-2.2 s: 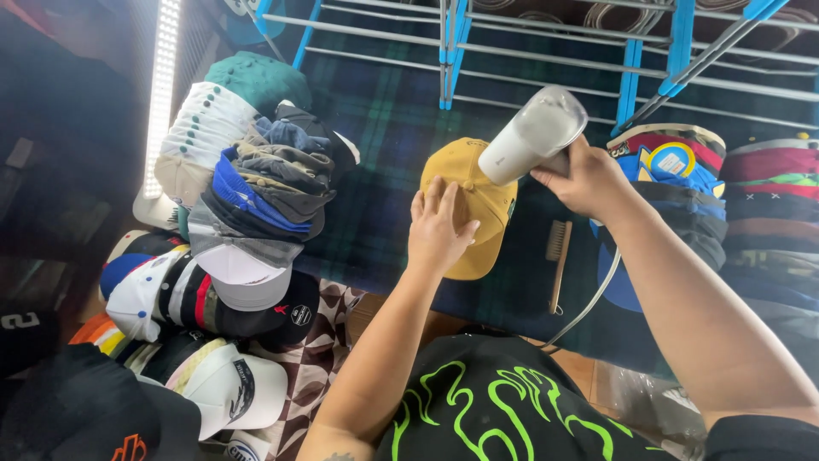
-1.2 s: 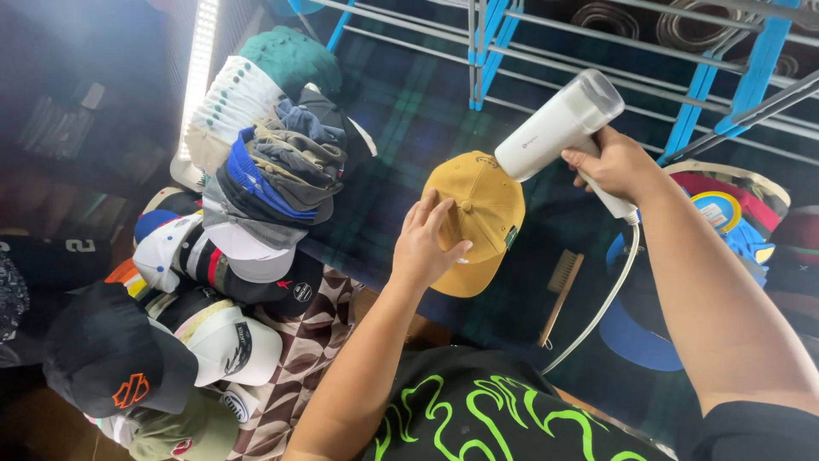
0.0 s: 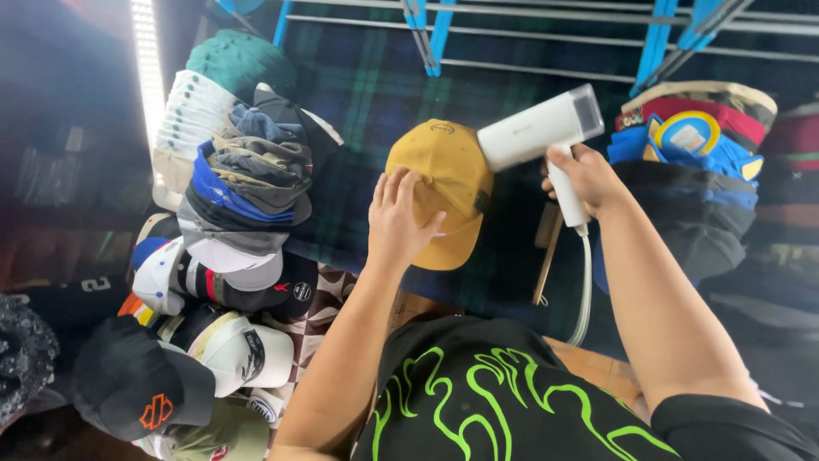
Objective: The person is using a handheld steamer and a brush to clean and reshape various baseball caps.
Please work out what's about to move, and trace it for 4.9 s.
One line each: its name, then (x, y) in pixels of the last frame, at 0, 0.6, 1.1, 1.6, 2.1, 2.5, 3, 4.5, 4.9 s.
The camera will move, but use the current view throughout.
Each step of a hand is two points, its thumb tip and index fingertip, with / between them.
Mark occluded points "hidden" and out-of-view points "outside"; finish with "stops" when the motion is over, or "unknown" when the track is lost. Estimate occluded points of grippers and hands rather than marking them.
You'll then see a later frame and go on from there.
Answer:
white handheld steamer: (541, 129) (546, 157) (542, 189) (530, 217) (533, 228) (536, 218) (514, 242) (473, 212) (486, 177)
small green cap tag: (481, 201) (476, 195) (472, 190) (446, 183) (439, 192) (436, 190) (436, 184) hidden hidden
left hand: (443, 216)/(417, 171) (482, 203)/(486, 194) (461, 198)/(453, 197) (449, 187)/(441, 185) (438, 193)/(427, 196) (434, 190)/(427, 190) (433, 179)/(428, 176) (400, 189)/(396, 167) (394, 220)/(391, 183)
right hand: (548, 146)/(550, 155) (549, 177)/(549, 182) (541, 212)/(543, 212) (524, 241)/(530, 238) (518, 248)/(522, 251) (527, 238)/(530, 240) (498, 262)/(510, 259) (450, 239)/(491, 241) (461, 210)/(515, 212)

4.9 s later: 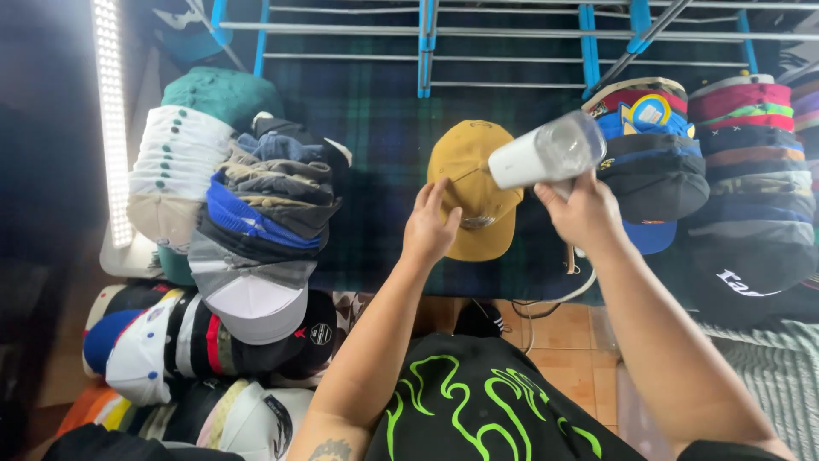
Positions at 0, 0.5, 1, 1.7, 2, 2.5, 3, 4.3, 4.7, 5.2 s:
white handheld steamer: (546, 152) (515, 103) (479, 95) (399, 117) (380, 152) (376, 181) (374, 159) (409, 91) (408, 95) (418, 84)
left hand: (459, 212)/(445, 180) (455, 209)/(437, 183) (466, 208)/(434, 182) (491, 220)/(445, 194) (484, 225)/(446, 195) (473, 223)/(440, 193) (472, 219)/(438, 191) (471, 210)/(440, 190) (476, 208)/(440, 191) (477, 207)/(440, 190)
right hand: (531, 185)/(574, 179) (516, 139)/(553, 119) (491, 129)/(520, 102) (422, 121)/(419, 100) (399, 150)/(408, 126) (369, 193)/(377, 172) (376, 153)/(393, 133) (416, 82)/(436, 76) (414, 87)/(434, 85) (433, 73)/(448, 70)

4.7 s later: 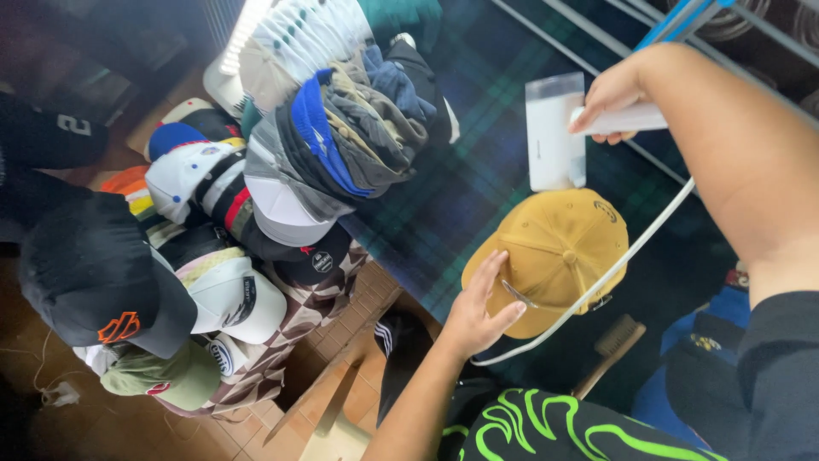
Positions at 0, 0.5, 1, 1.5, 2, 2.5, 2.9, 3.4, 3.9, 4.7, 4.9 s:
white handheld steamer: (558, 132) (574, 135) (600, 198) (622, 208) (560, 204) (540, 262) (501, 286) (458, 282) (453, 263) (457, 292) (455, 273)
left hand: (522, 304)/(505, 254) (524, 305)/(505, 253) (511, 294)/(503, 257) (510, 303)/(506, 260) (494, 300)/(498, 259) (470, 288)/(474, 269) (461, 258)/(477, 268) (451, 249)/(475, 269) (428, 249)/(464, 265) (421, 245)/(462, 276) (420, 248)/(464, 271)
right hand: (571, 129)/(594, 141) (598, 137)/(619, 143) (617, 244)/(630, 199) (620, 256)/(661, 231) (548, 257)/(609, 218) (515, 307)/(580, 287) (482, 322)/(540, 291) (444, 318)/(487, 283) (435, 298)/(470, 260) (454, 328)/(467, 292) (439, 312)/(466, 270)

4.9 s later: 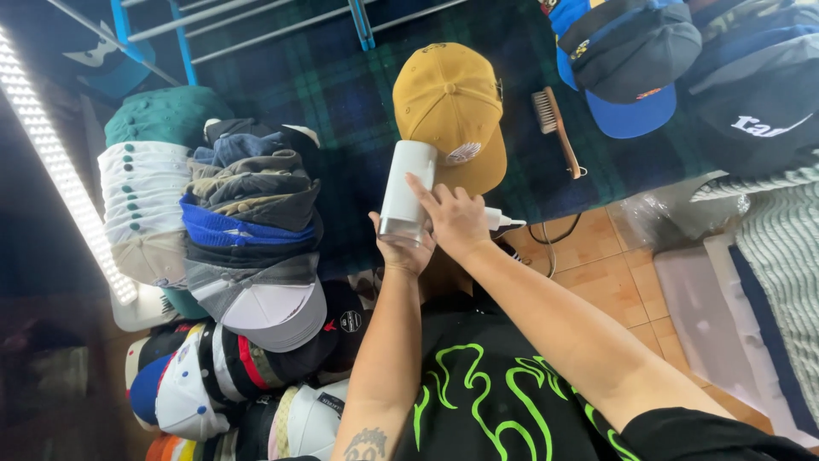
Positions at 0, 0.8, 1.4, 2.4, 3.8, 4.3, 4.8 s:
white handheld steamer: (408, 192) (461, 201) (458, 190) (526, 162) (540, 145) (538, 132) (523, 95)
small green cap tag: (499, 91) (499, 91) (499, 91) (499, 91) (506, 63) (497, 58) (488, 80)
left hand: (371, 207)/(414, 188) (367, 207)/(417, 190) (366, 196)/(413, 185) (376, 180)/(415, 182) (490, 82)/(484, 78) (483, 81)/(477, 75) (485, 97)/(480, 92)
right hand: (435, 228)/(409, 178) (491, 227)/(470, 186) (474, 228)/(477, 166) (508, 186)/(518, 198) (532, 165)/(530, 165) (532, 154)/(531, 147) (526, 118)/(523, 120)

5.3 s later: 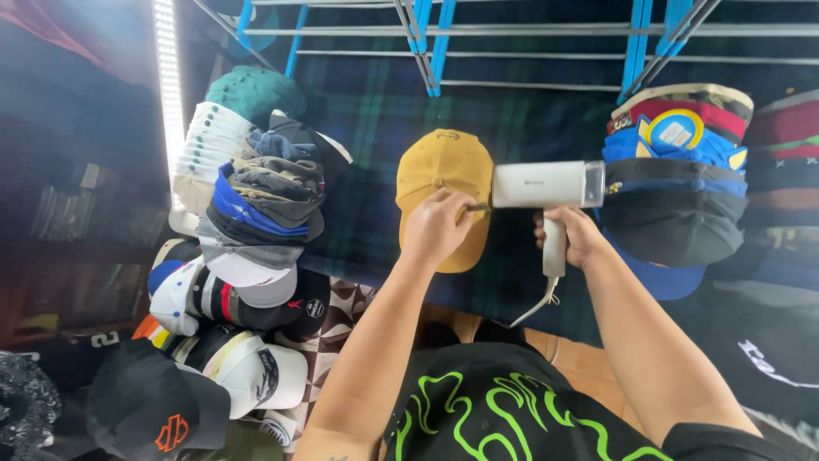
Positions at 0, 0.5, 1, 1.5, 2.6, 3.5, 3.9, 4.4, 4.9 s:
white handheld steamer: (546, 186) (544, 176) (517, 163) (454, 278) (376, 224) (374, 213) (449, 269) (435, 264) (501, 245)
left hand: (471, 215)/(474, 205) (474, 229)/(476, 225) (405, 274)/(396, 262) (396, 237)/(413, 231) (382, 236)/(420, 237) (378, 239)/(415, 242) (380, 241)/(423, 237) (401, 267)/(435, 256) (402, 274)/(434, 255)
right hand: (542, 212)/(543, 206) (538, 204)/(540, 194) (509, 197)/(514, 200) (442, 304)/(464, 292) (369, 253)/(396, 217) (365, 240)/(397, 211) (439, 302)/(474, 284) (441, 295)/(453, 246) (514, 274)/(530, 255)

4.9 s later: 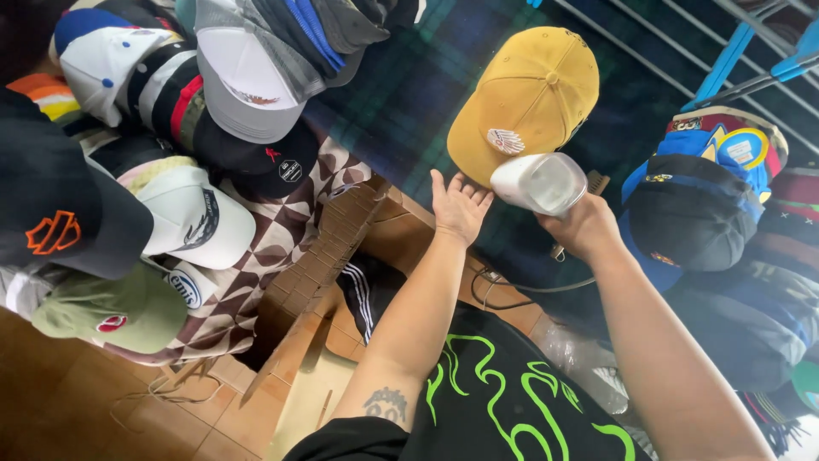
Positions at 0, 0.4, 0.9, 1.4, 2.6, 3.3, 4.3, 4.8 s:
white handheld steamer: (539, 183) (508, 178) (541, 181) (569, 180) (558, 194) (556, 190) (516, 187) (494, 181)
left hand: (430, 169)/(468, 165) (441, 175)/(478, 171) (446, 175)/(479, 166) (448, 178)/(479, 169) (450, 176)/(482, 170) (446, 173)/(481, 168) (428, 149)/(461, 143) (413, 130)/(456, 138)
right hand: (541, 215)/(560, 204) (509, 208)/(531, 162) (539, 213)/(569, 200) (557, 210)/(585, 201) (545, 219)/(574, 214) (540, 218)/(571, 212) (512, 219)/(540, 200) (486, 211)/(527, 178)

